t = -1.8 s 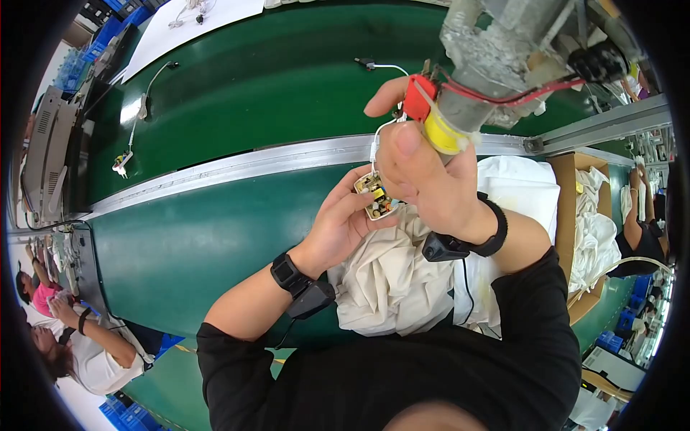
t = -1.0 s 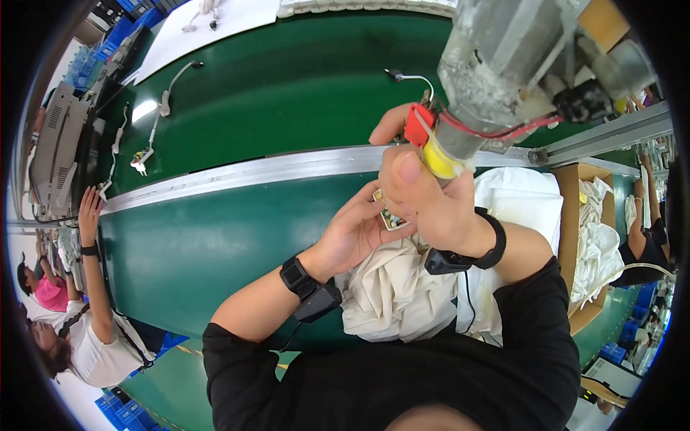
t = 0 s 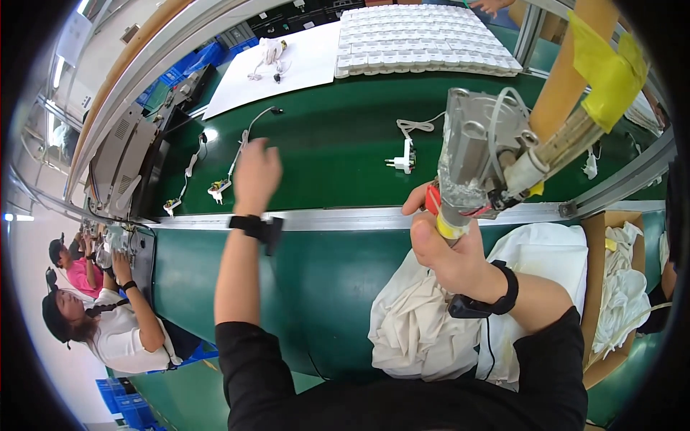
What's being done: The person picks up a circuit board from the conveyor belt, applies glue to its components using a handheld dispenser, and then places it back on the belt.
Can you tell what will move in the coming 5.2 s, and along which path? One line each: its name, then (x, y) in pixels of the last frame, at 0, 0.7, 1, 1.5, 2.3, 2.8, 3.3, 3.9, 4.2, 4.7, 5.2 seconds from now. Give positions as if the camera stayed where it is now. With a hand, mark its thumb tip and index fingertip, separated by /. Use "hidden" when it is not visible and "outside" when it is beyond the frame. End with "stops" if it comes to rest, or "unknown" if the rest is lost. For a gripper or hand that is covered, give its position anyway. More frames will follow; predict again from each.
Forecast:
glue dispenser with red switch and yellow tape: (454, 218) (464, 211) (478, 178) (471, 186) (466, 201) (457, 202) (427, 219) (426, 229) (435, 227) (424, 228) (421, 233)
white adapter with circuit board and cable: (219, 190) (341, 220) (419, 267) (420, 267) (408, 253) (404, 254) (390, 255) (371, 257) (371, 175) (332, 184) (332, 184)
white adapter with circuit board and cable: (171, 205) (171, 205) (171, 205) (171, 205) (171, 205) (171, 205) (171, 205) (171, 205) (171, 205) (171, 205) (223, 195)
left hand: (272, 150)/(263, 141) (350, 203)/(353, 193) (426, 266)/(434, 245) (432, 277)/(440, 253) (415, 255)/(425, 232) (410, 252)/(427, 233) unknown
right hand: (414, 225)/(411, 209) (424, 216)/(419, 205) (436, 182)/(428, 176) (433, 191)/(423, 184) (427, 212)/(419, 198) (418, 213)/(407, 192) (384, 237)/(385, 211) (384, 244)/(383, 216) (393, 238)/(390, 219) (385, 235)/(382, 221) (376, 242)/(376, 228)

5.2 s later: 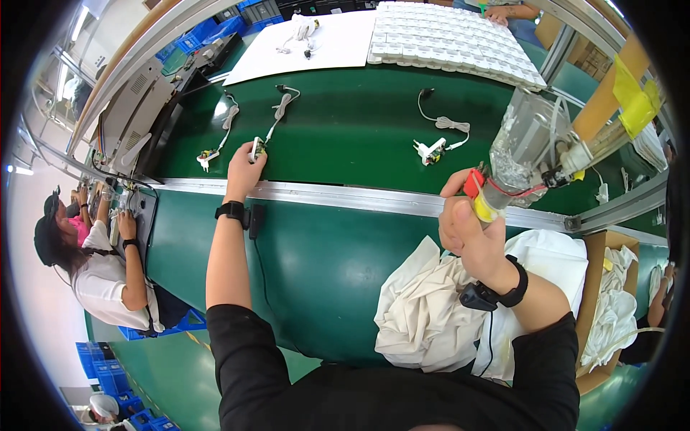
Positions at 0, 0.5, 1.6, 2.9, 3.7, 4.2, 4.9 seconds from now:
glue dispenser with red switch and yellow tape: (493, 198) (498, 189) (498, 178) (502, 186) (503, 189) stops
white adapter with circuit board and cable: (257, 151) (399, 195) (437, 254) (438, 248) (440, 245) (438, 240) (445, 239)
left hand: (262, 150)/(256, 143) (391, 190)/(401, 187) (443, 266)/(454, 241) (443, 255)/(452, 236) (440, 251)/(450, 233) (435, 243)/(446, 227) (436, 236)/(456, 227)
right hand: (460, 200)/(449, 193) (468, 187)/(456, 182) (471, 175)/(454, 170) (474, 187)/(456, 178) unknown

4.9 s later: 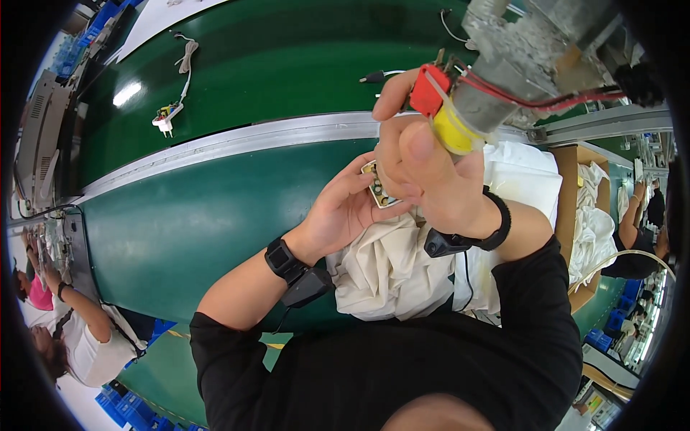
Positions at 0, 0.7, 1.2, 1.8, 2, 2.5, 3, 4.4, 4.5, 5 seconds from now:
glue dispenser with red switch and yellow tape: (470, 115) (469, 112) (431, 131) (421, 124) (426, 114) (458, 64) (452, 75) (478, 85) (476, 88) (465, 109)
white adapter with circuit board and cable: (381, 185) (389, 187) (312, 65) (328, 51) (328, 51) (328, 51) (328, 51) hidden hidden hidden
white adapter with circuit board and cable: (165, 119) (165, 119) (165, 119) (180, 111) (197, 115) (367, 209) (361, 209) (360, 192) (364, 193) (369, 203)
left hand: (370, 174)/(395, 156) (373, 173)/(397, 157) (346, 74)/(341, 49) (206, 98)/(198, 96) (238, 97)/(241, 90) (377, 207)/(388, 173) (380, 214)/(389, 175) (364, 187)/(373, 158) (363, 186)/(375, 160) (361, 183)/(386, 162)
right hand: (422, 135)/(382, 104) (425, 129)/(388, 103) (370, 152)/(350, 131) (355, 139)/(346, 124) (352, 126)/(344, 114) (394, 57)/(369, 65) (390, 75)/(365, 74) (423, 90)/(376, 84) (423, 95)/(373, 85) (405, 136)/(369, 111)

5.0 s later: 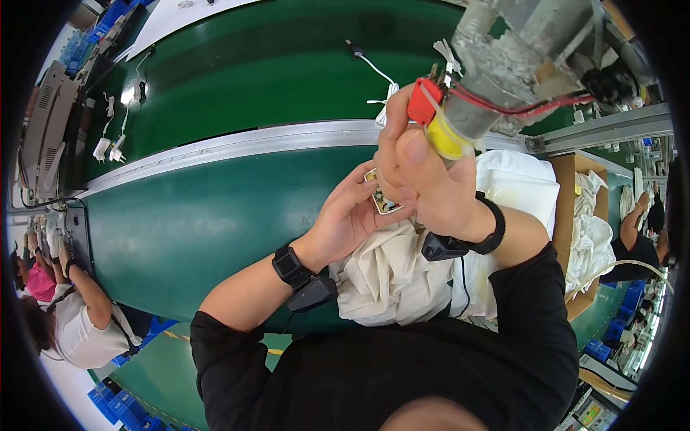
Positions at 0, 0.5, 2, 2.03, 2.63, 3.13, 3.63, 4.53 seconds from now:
glue dispenser with red switch and yellow tape: (460, 122) (453, 124) (430, 127) (429, 129) (454, 69) (433, 85) (434, 104) (384, 128)
white adapter with circuit board and cable: (384, 192) (374, 201) (326, 66) stops
white adapter with circuit board and cable: (116, 151) (116, 151) (144, 139) (145, 137) (355, 201) (360, 208) (348, 197) (327, 203)
left hand: (373, 180)/(395, 163) (369, 183)/(391, 166) (141, 132)/(147, 135) (143, 131)/(150, 131) (362, 196)/(371, 172) (372, 215)/(381, 178) (357, 195)/(368, 169) (326, 185)/(359, 164)
right hand: (414, 140)/(386, 119) (399, 146)/(372, 117) (371, 137)/(358, 123) (369, 138)/(356, 125) (395, 65)/(369, 69) (374, 85)/(355, 85) (372, 107)/(344, 96) (318, 157)/(308, 124)

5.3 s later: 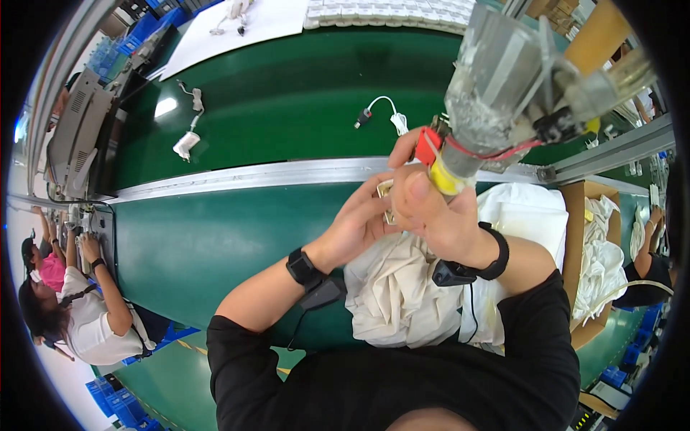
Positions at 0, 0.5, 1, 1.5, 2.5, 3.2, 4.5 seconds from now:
glue dispenser with red switch and yellow tape: (455, 167) (455, 163) (455, 160) (461, 160) (472, 133) (471, 134) (460, 167)
white adapter with circuit board and cable: (388, 201) (392, 109) (399, 110) (399, 110) hidden hidden hidden
white adapter with circuit board and cable: (187, 144) (187, 144) (202, 134) (230, 113) (402, 232) (400, 230) (400, 223)
left hand: (391, 189)/(406, 172) (405, 127)/(406, 96) (210, 128)/(199, 114) (231, 121)/(229, 113) (411, 235)/(418, 213) (406, 233)/(416, 209) (391, 208)/(416, 200)

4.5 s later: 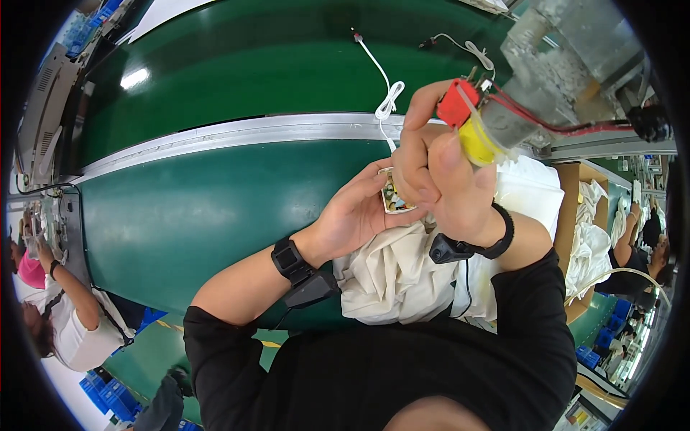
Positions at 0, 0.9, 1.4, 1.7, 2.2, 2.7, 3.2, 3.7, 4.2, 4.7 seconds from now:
glue dispenser with red switch and yellow tape: (494, 129) (484, 130) (480, 127) (483, 123) (483, 119) (468, 124) (467, 122) (466, 121) (462, 126) (471, 122)
white adapter with circuit board and cable: (397, 191) (389, 130) (393, 60) (408, 68) (408, 68) (408, 68) hidden hidden hidden hidden
left hand: (383, 172)/(411, 163) (390, 121)/(403, 108) (385, 74)/(386, 42) (246, 81)/(238, 62) (206, 113)/(208, 105) (201, 113)/(202, 105) (197, 110)/(199, 105) (202, 110)/(204, 105) stops
right hand: (456, 146)/(410, 111) (456, 143)/(419, 118) (445, 132)/(417, 120) (446, 126)/(418, 115) (444, 122)/(419, 112) (424, 127)/(411, 118) unknown

